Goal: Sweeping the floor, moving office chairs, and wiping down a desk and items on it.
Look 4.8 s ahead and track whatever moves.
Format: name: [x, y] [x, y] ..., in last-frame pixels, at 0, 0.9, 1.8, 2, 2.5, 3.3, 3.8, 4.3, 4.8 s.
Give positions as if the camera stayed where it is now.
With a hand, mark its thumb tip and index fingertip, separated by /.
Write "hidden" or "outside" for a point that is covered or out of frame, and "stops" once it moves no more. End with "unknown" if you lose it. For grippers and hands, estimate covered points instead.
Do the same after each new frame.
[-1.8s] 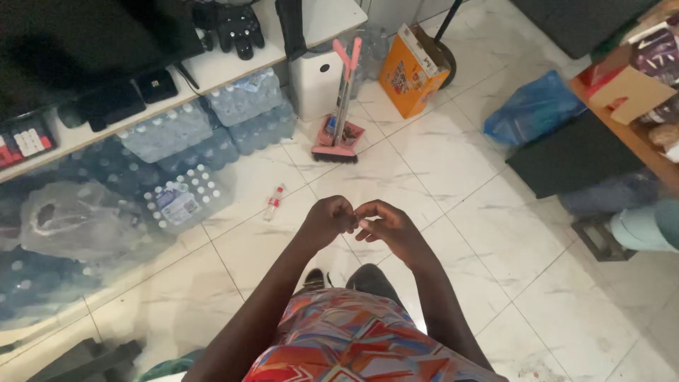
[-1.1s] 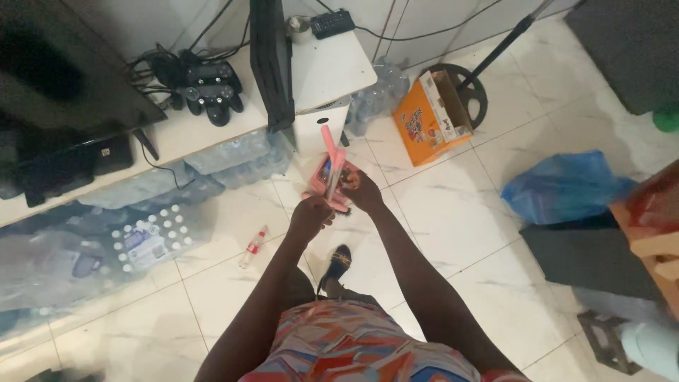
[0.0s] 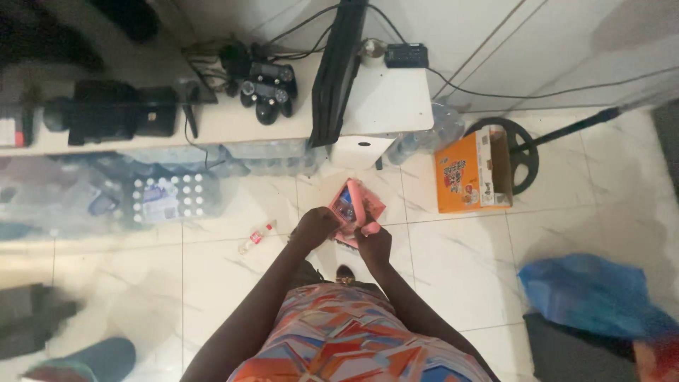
pink broom with metal pole: [359, 233] outside outside outside outside outside outside outside outside
pink long-handled dustpan: [354, 206] outside outside outside outside outside outside outside outside
clear plastic bottle with blue label: [346, 198] outside hidden hidden hidden outside outside outside outside
left hand: [337, 222]/[334, 225] outside outside outside outside outside outside outside outside
right hand: [357, 227]/[362, 220] outside outside outside outside outside outside outside outside

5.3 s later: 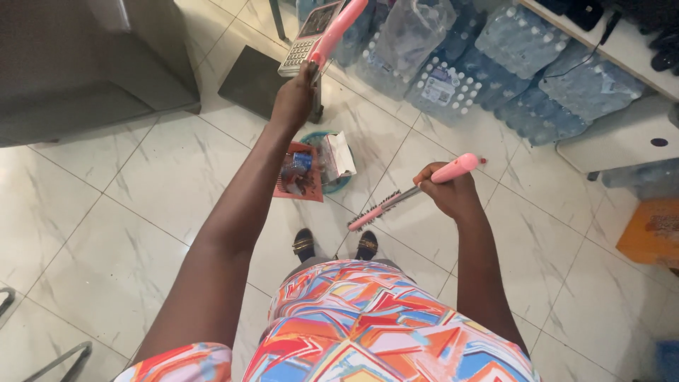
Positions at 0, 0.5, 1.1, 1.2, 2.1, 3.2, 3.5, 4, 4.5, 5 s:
pink broom with metal pole: [408, 193] [413, 192] [419, 192] [417, 191] [427, 167] [424, 179] [422, 183] [428, 179] [438, 165] [457, 174]
pink long-handled dustpan: [299, 173] [295, 166] [297, 159] [296, 161] [291, 187] [299, 175] [302, 180] [298, 190] [302, 189] [275, 156]
clear plastic bottle with blue label: [300, 161] [304, 165] [309, 169] [308, 168] [306, 154] hidden hidden [304, 141] stops
left hand: [313, 88]/[306, 60] [387, 67]/[390, 51] [375, 57]/[376, 31] [378, 71]/[381, 46] [343, 56]/[340, 25] [384, 36]/[403, 7] [381, 53]/[392, 25] [353, 54]/[354, 17] [371, 53]/[379, 16] [437, 89]/[447, 76]
right hand: [424, 184]/[420, 181] [427, 186]/[425, 183] [429, 182]/[425, 182] [427, 179]/[423, 178] [448, 162]/[447, 162] [443, 170]/[442, 171] [438, 173]/[437, 173] [453, 172]/[447, 168] [513, 144]/[470, 152] [530, 147]/[476, 164]

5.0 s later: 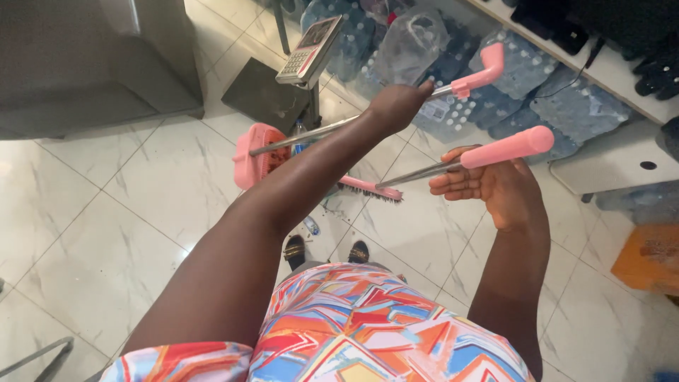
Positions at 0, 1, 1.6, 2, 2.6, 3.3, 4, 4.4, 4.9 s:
pink broom with metal pole: [430, 171] [396, 182] [306, 216] [282, 191] [162, 145] [144, 119] [165, 109] [181, 116] [194, 139]
pink long-handled dustpan: [263, 156] [272, 196] [219, 229] [209, 217] [198, 200] [175, 131] [191, 90] [208, 98] [225, 119]
clear plastic bottle with blue label: [300, 140] [300, 140] [300, 140] [300, 140] [300, 140] [300, 140] [298, 155] [297, 167] [304, 182]
left hand: [420, 98]/[429, 87] [254, 109]/[252, 91] [184, 166]/[178, 158] [164, 161]/[162, 154] [177, 149]/[181, 137] [151, 126]/[158, 127] [174, 103]/[181, 107] [176, 110]/[184, 113] [147, 145]/[158, 146]
right hand: [495, 144]/[448, 162] [472, 191]/[458, 201] [334, 271]/[333, 238] [321, 246]/[315, 226] [162, 142]/[164, 149] [266, 160]/[272, 163] [298, 138]/[297, 126] [305, 178]/[303, 164] [296, 165]/[301, 146]

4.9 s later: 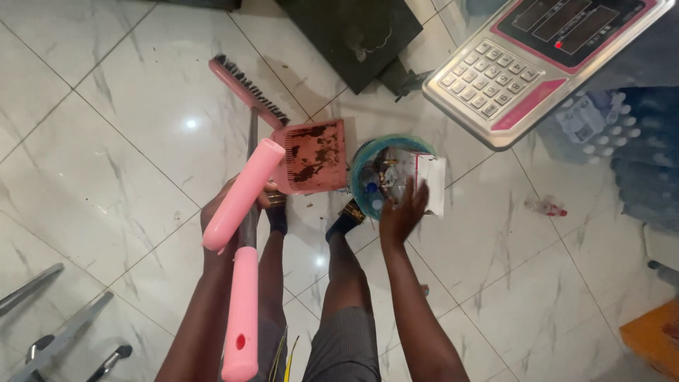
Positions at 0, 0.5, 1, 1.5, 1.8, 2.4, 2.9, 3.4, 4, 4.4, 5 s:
pink broom with metal pole: [250, 191] [252, 201] [247, 205] [256, 205] [263, 206] [259, 233] [246, 266] [223, 281] outside outside outside
pink long-handled dustpan: [312, 156] [318, 156] [314, 154] [324, 158] [335, 168] [331, 184] [333, 214] [316, 248] outside outside outside
white cardboard box with red stripe: [431, 184] [426, 178] [420, 179] [420, 179] [423, 178] [402, 181] [419, 176] [412, 181] stops
left hand: [166, 215]/[185, 202] [244, 195]/[265, 180] [235, 218]/[255, 197] [244, 217]/[267, 197] [243, 219]/[273, 200] [241, 248]/[270, 221] [216, 285]/[254, 265] [223, 286]/[252, 264] outside outside outside
right hand: [381, 197]/[401, 176] [411, 196]/[413, 196] [372, 200]/[387, 178] [374, 188]/[383, 171] [409, 200]/[434, 183] [388, 202]/[406, 184] [400, 209]/[414, 193] [331, 307]/[340, 272] outside outside outside

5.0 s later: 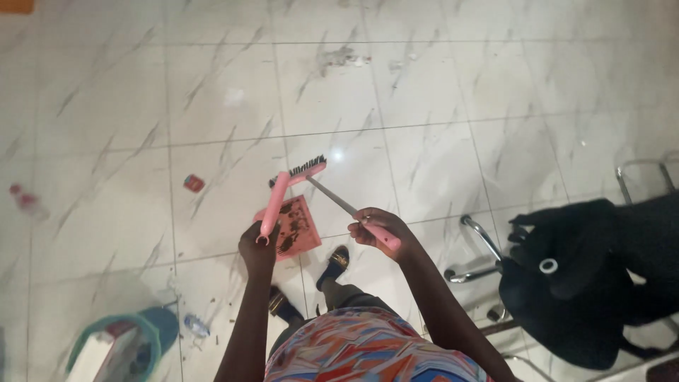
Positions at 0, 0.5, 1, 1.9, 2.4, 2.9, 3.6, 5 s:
pink broom with metal pole: [337, 199] [451, 175] [512, 99] [605, 90] [666, 58] outside outside outside
pink long-handled dustpan: [291, 227] [338, 189] [383, 158] [458, 105] [504, 98] [527, 110] [526, 117] [526, 117]
left hand: [277, 224]/[271, 225] [361, 133]/[354, 129] [435, 48]/[425, 40] outside outside [639, 15]/[632, 13] [674, 24]/outside outside
right hand: [367, 219]/[358, 216] [454, 205]/[450, 203] [511, 128]/[507, 126] [603, 102]/[598, 104] [665, 72]/[657, 73] outside outside outside

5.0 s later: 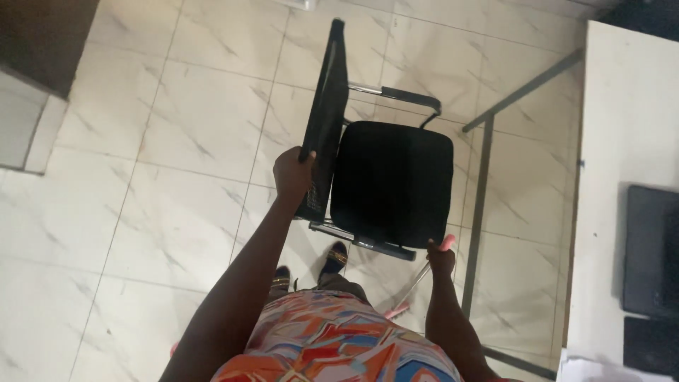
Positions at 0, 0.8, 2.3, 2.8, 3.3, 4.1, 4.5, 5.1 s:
pink broom with metal pole: [418, 278] [407, 241] [445, 196] [468, 194] [460, 188] [460, 188] [460, 188] hidden
black mesh-back chair with chrome frame: [377, 175] [263, 178] hidden [276, 192] [272, 196] [261, 190] [256, 190] [241, 216]
left hand: [313, 153]/[305, 162] [163, 223]/[165, 226] unknown
right hand: [427, 238]/[429, 252] [404, 203]/[409, 207] [504, 184]/[503, 190] [550, 184]/[545, 192] [535, 193]/[531, 199] [349, 203]/[366, 214] [350, 193]/[348, 201] [328, 176]/[319, 175]

